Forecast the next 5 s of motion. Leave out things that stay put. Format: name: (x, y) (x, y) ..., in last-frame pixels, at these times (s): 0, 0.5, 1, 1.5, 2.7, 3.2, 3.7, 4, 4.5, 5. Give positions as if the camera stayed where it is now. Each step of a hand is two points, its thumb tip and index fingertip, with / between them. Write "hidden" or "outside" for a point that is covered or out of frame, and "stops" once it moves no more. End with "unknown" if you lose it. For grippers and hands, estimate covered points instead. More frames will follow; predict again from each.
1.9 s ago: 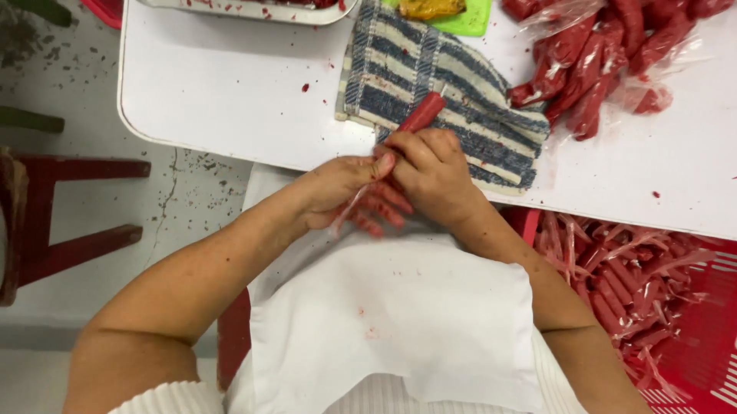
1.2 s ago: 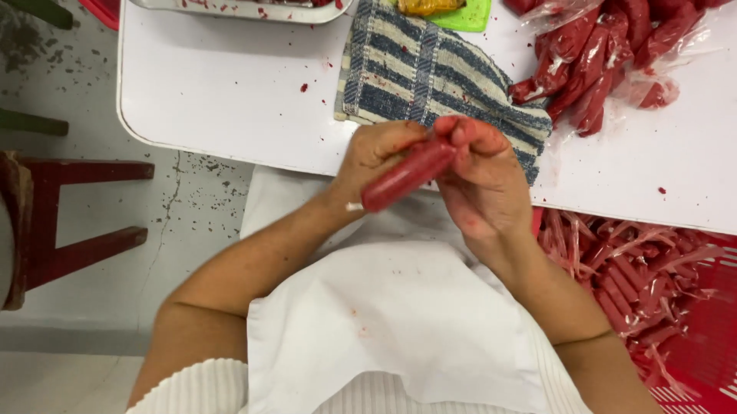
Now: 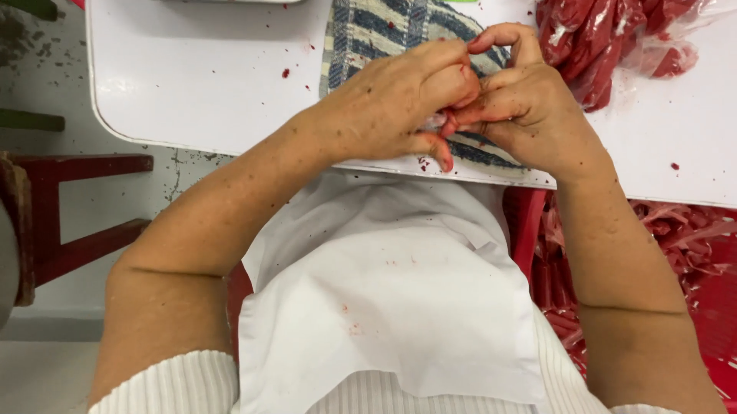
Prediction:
red sausage in clear plastic casing: (451, 106) (473, 89) (486, 77) (478, 108) hidden hidden hidden hidden hidden hidden
red sausage in clear plastic casing: hidden hidden hidden hidden hidden (572, 114) (474, 106) (466, 89) (411, 120) (349, 132)
left hand: (460, 169)/(454, 104) (469, 146)/(476, 94) (495, 96)/(513, 77) (491, 97)/(493, 107) unknown
right hand: (453, 126)/(445, 122) (480, 82)/(483, 73) (480, 68)/(497, 40) (470, 104)/(455, 74) (561, 217)/(557, 185) (612, 75)/(551, 39) (544, 44)/(500, 51) (508, 70)/(543, 26) (442, 95)/(443, 95) (396, 121)/(387, 121)

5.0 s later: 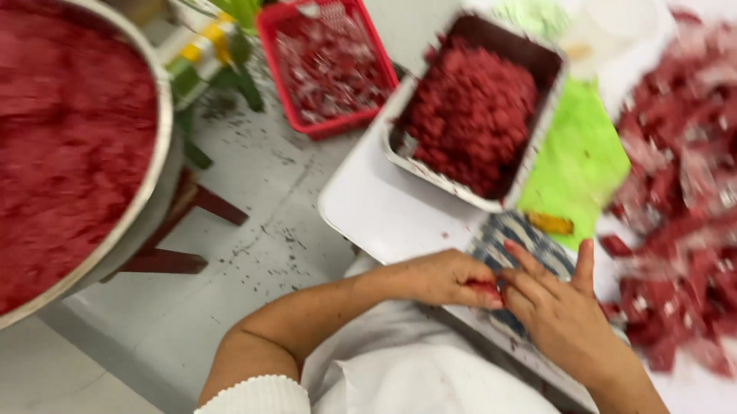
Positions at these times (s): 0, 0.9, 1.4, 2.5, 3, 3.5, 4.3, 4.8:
red sausage in clear plastic casing: (481, 289) (415, 257) (416, 273) (461, 250) (545, 329) (588, 331) (560, 319) (542, 304)
left hand: (497, 305)/(477, 301) (420, 281)/(440, 271) (413, 258)/(411, 263) (449, 267)/(478, 230) (599, 313)/(612, 318) (596, 330)/(613, 341) (577, 320)/(590, 319) (577, 302)/(568, 314)
right hand: (517, 298)/(508, 294) (476, 235)/(469, 232) (553, 226)/(567, 217) (550, 234)/(530, 249) (570, 314)/(569, 309) (609, 338)/(577, 346) (569, 321)/(532, 296) (551, 308)/(534, 314)

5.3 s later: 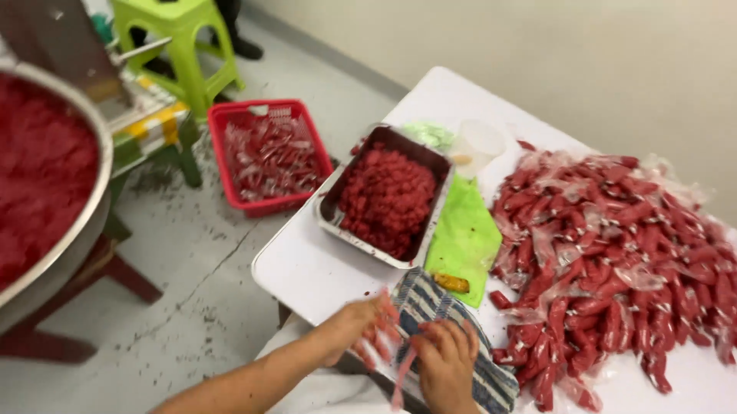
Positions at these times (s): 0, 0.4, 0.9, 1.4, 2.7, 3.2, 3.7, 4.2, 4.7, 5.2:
red sausage in clear plastic casing: (424, 343) (412, 345) (444, 365) (450, 327) (459, 335) (457, 360) outside hidden hidden hidden
red sausage in clear plastic casing: hidden hidden hidden hidden hidden hidden hidden hidden (585, 282) (450, 334)
left hand: (386, 299)/(398, 319) (387, 376)/(384, 385) (453, 360)/(461, 363) (457, 355)/(451, 363) (460, 342)/(468, 325) (467, 359)/(467, 366) (476, 358)/(492, 351) (440, 337)/(448, 333) (454, 322)/(464, 312) (464, 347)/(457, 319)
right hand: (420, 348)/(414, 342) (387, 380)/(386, 366) (480, 359)/(479, 350) (465, 358)/(460, 347) (449, 342)/(455, 343) (453, 363)/(439, 334) outside (578, 353)/(565, 324) (638, 280)/(623, 287) (515, 310)/(495, 309)

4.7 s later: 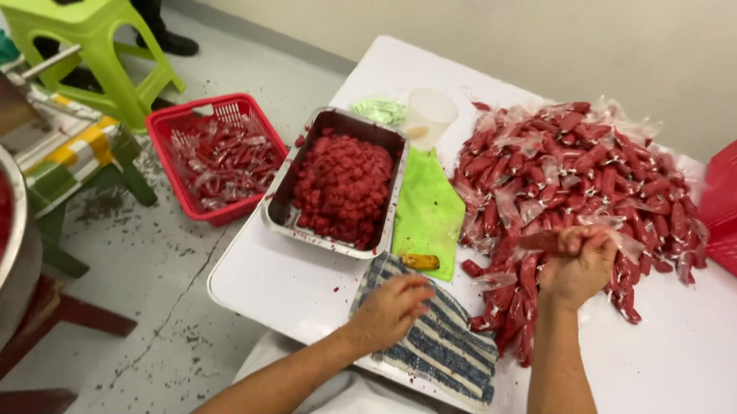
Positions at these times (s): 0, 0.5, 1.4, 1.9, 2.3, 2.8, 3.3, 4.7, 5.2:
red sausage in clear plastic casing: (550, 240) (424, 322) (352, 272) (336, 256) (306, 292) (241, 298) (375, 306) (413, 360) (435, 343)
left hand: (428, 307)/(436, 294) (438, 333)/(429, 304) (371, 283)/(348, 288) (352, 264)/(359, 226) (322, 301)/(301, 305) (266, 314)/(266, 312) (387, 324)/(381, 321) (436, 325)/(450, 301) (451, 319)/(452, 327)
right hand: (600, 231)/(586, 240) (483, 286)/(464, 288) (380, 264)/(379, 265) (359, 254)/(353, 251) (377, 244)/(381, 255) (392, 173)/(379, 159) (401, 285)/(388, 273) (437, 318)/(439, 311) (441, 333)/(436, 348)

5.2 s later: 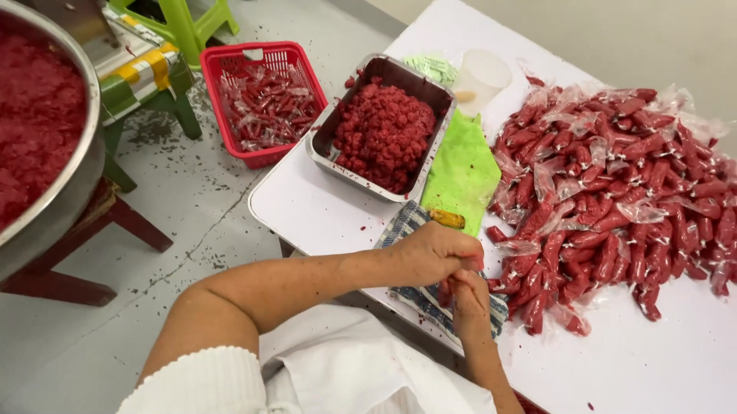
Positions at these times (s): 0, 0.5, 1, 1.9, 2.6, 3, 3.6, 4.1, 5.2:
red sausage in clear plastic casing: (449, 287) (411, 266) (411, 318) (442, 270) (444, 271) (430, 270) (435, 302) hidden hidden
left hand: (470, 264)/(469, 271) (405, 261)/(406, 297) (427, 278)/(429, 281) (452, 265)/(440, 271) (446, 283)/(437, 263) (431, 272)/(440, 249) (452, 261)/(445, 266) (469, 294)/(484, 296) (267, 115)/(171, 68)
right hand: (455, 283)/(447, 296) (416, 275)/(411, 264) (448, 317)/(444, 316) (459, 282)/(443, 280) (446, 278)/(441, 268) (432, 271)/(456, 252) (449, 285)/(436, 297) (531, 342)/(537, 320) unknown

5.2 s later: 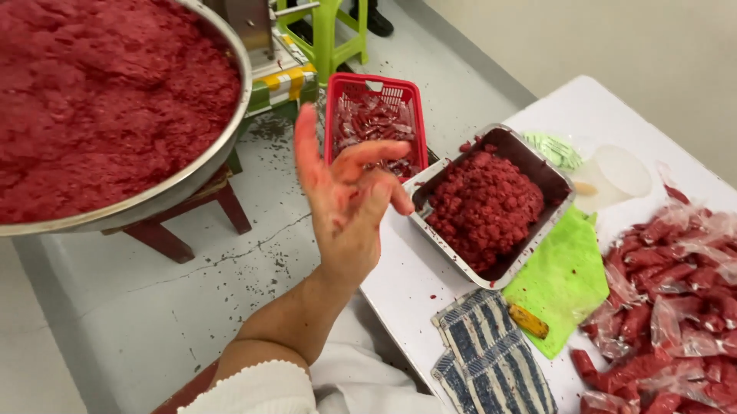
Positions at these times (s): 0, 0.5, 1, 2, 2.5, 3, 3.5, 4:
red sausage in clear plastic casing: hidden hidden hidden hidden (597, 385) (666, 382) (558, 381) (539, 404)
left hand: (383, 180)/(314, 117) (326, 215)/(181, 182) (207, 330)/(260, 192) (128, 289)/(124, 164) (489, 383)/(518, 363) (498, 352)/(524, 328) (570, 358)/(582, 357) outside

